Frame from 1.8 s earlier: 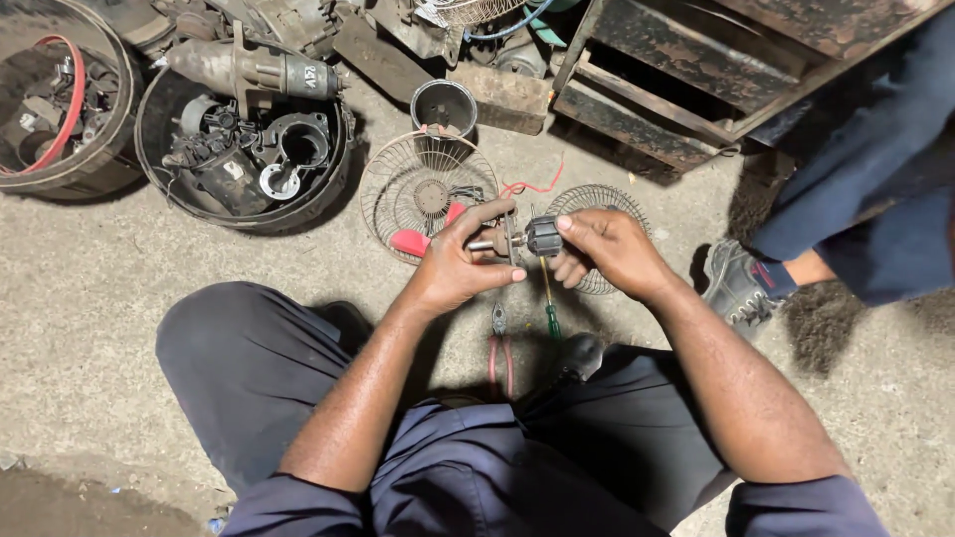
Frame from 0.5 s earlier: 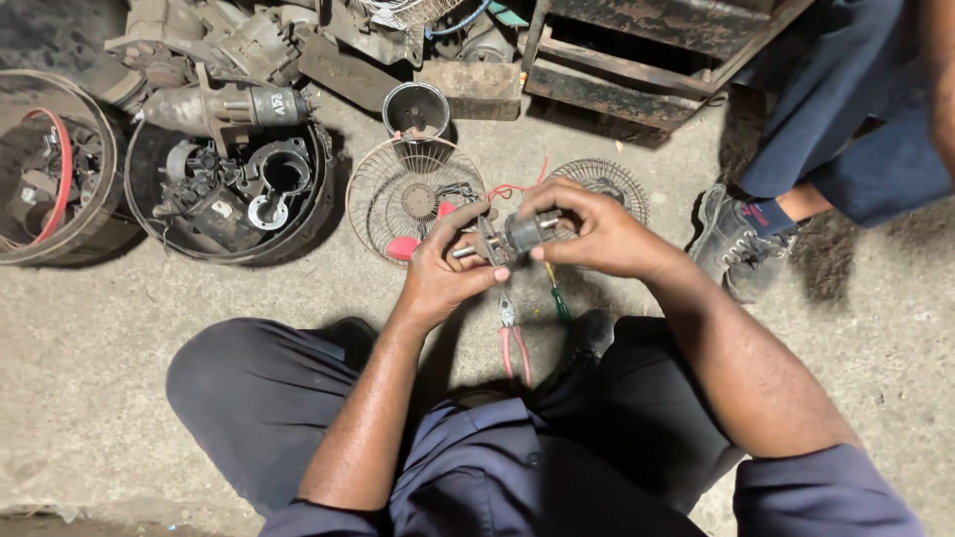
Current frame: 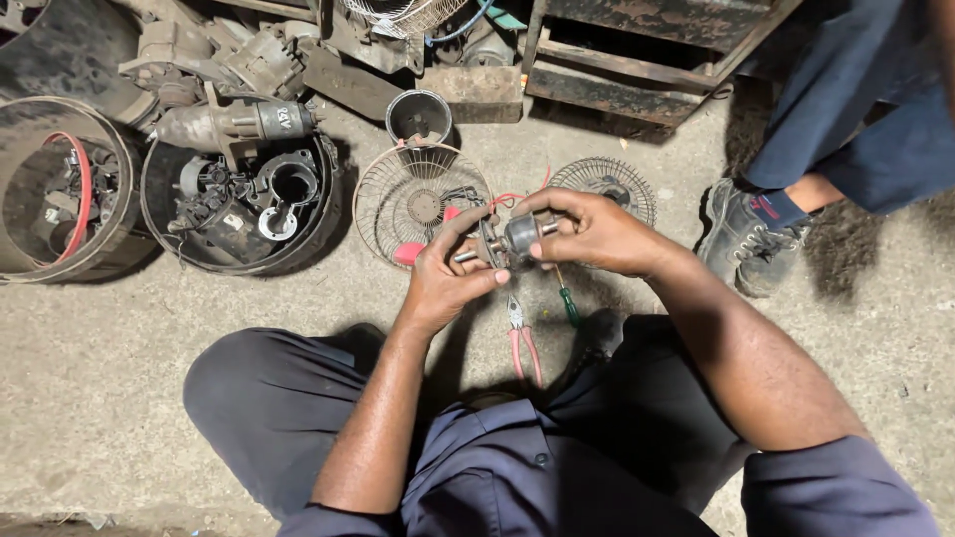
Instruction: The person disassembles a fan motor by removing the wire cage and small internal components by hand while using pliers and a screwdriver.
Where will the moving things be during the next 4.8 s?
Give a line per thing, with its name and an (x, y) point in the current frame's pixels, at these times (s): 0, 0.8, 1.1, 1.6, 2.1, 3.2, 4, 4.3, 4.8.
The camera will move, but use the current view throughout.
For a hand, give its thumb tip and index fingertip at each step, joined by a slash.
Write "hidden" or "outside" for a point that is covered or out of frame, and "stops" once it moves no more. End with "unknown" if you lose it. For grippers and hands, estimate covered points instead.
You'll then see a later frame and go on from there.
motor armature with steel shaft: (522, 233) (518, 288) (525, 289) (517, 285) (518, 287) (523, 291) (522, 293) (513, 296) (513, 296)
round motor end cap with wires: (486, 246) (484, 295) (485, 296) (477, 291) (472, 294) (472, 292) (472, 285) (465, 284) (464, 284)
left hand: (503, 278)/(486, 209) (508, 337)/(484, 248) (511, 329)/(490, 256) (499, 318)/(480, 255) (495, 321)/(478, 254) (492, 326)/(476, 256) (479, 304)/(474, 250) (468, 294)/(466, 252) (470, 294)/(462, 252)
right hand: (536, 247)/(517, 220) (513, 288)/(502, 287) (513, 301)/(499, 280) (505, 304)/(488, 280) (507, 303)/(487, 279) (509, 312)/(487, 281) (508, 324)/(484, 276) (500, 328)/(481, 276) (502, 320)/(479, 277)

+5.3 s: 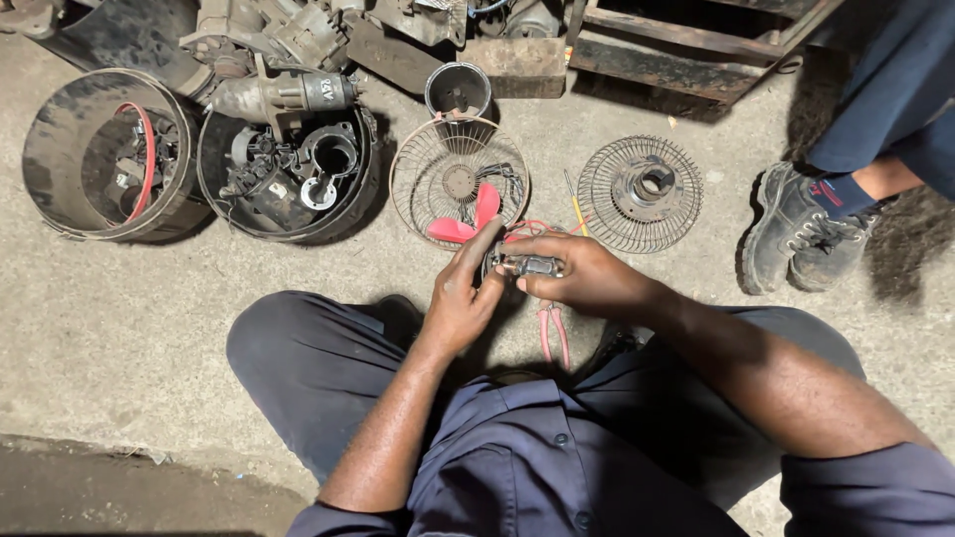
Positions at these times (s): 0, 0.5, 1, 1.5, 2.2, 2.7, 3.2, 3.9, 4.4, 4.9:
motor armature with steel shaft: (537, 267) (539, 260) (541, 261) (546, 253) (565, 238) (563, 240) (579, 218) (698, 153) (689, 159) (685, 172)
round motor end cap with wires: (491, 261) (495, 250) (493, 250) (483, 246) (471, 245) (469, 241) (470, 243) (490, 241) (520, 274) (524, 281)
left hand: (497, 270)/(493, 222) (505, 276)/(508, 253) (503, 280)/(501, 257) (493, 272)/(490, 246) (480, 254)/(475, 239) (474, 250)/(477, 237) (472, 248)/(468, 219) (490, 242)/(490, 225) (520, 274)/(517, 268) (521, 287)/(518, 277)
right hand: (526, 286)/(508, 250) (522, 279)/(523, 248) (524, 280)/(529, 246) (532, 272)/(535, 242) (556, 259)/(545, 215) (557, 267)/(541, 217) (570, 246)/(560, 193) (689, 173)/(690, 122) (676, 191)/(679, 146) (674, 201)/(675, 156)

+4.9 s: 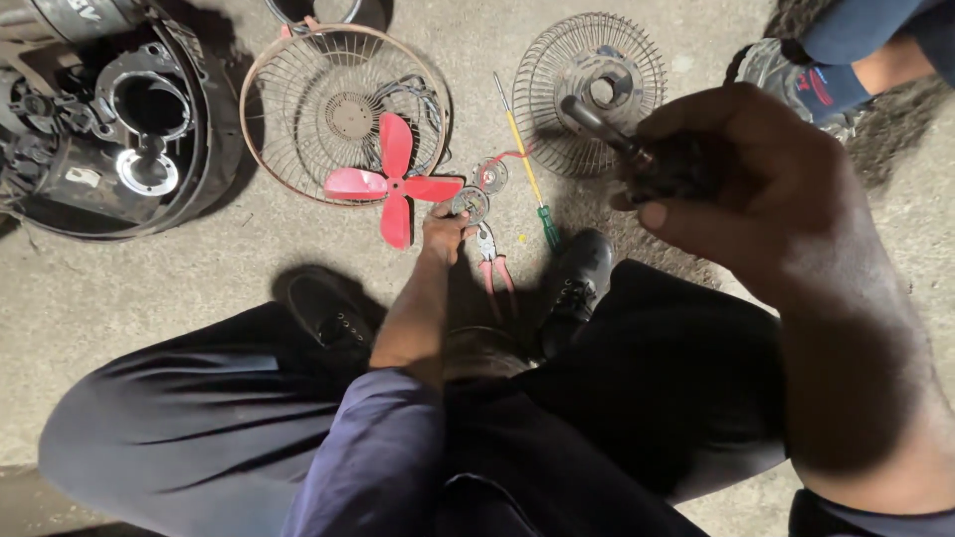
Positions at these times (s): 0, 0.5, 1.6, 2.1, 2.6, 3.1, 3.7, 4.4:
motor armature with steel shaft: (671, 164) (663, 158) (613, 168) (610, 209) (552, 205) (553, 221) (516, 215) (520, 252)
left hand: (467, 214)/(462, 200) (466, 220)/(460, 207) (507, 153)/(522, 134) (574, 242)/(567, 152) (566, 264)/(508, 156) (576, 290)/(535, 152) (516, 258)/(517, 158) (529, 304)/(525, 252)
right hand: (649, 215)/(656, 131) (642, 209)/(651, 125) (610, 204)/(627, 60) (613, 271)/(635, 95) (610, 236)/(607, 168) (662, 213)/(663, 174) (612, 242)/(614, 203) (595, 234)/(582, 179)

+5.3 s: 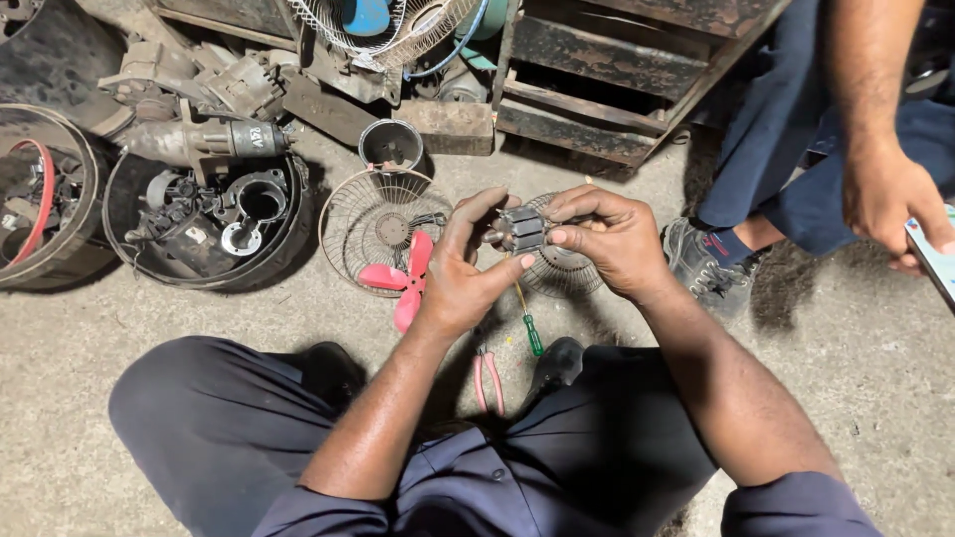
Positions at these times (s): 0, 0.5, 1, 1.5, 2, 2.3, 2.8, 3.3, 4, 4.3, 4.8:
motor armature with steel shaft: (524, 230) (517, 232) (485, 239) (484, 237) (477, 244) (479, 241) (492, 230) (522, 232) (571, 220) stops
left hand: (529, 260)/(503, 190) (526, 258)/(504, 208) (491, 225)/(480, 216) (493, 260)/(486, 219) (472, 228)/(468, 222) (476, 231)/(470, 215) (496, 249)/(485, 207) (498, 217)/(508, 217) (572, 230)/(559, 200) stops
right hand: (555, 237)/(557, 219) (542, 248)/(525, 233) (526, 259)/(525, 244) (525, 240)/(521, 257) (510, 264)/(508, 255) (511, 257)/(506, 252) (534, 235)/(529, 228) (557, 221)/(541, 205) (600, 192)/(564, 174) (608, 188)/(576, 179) (600, 189)/(584, 184)

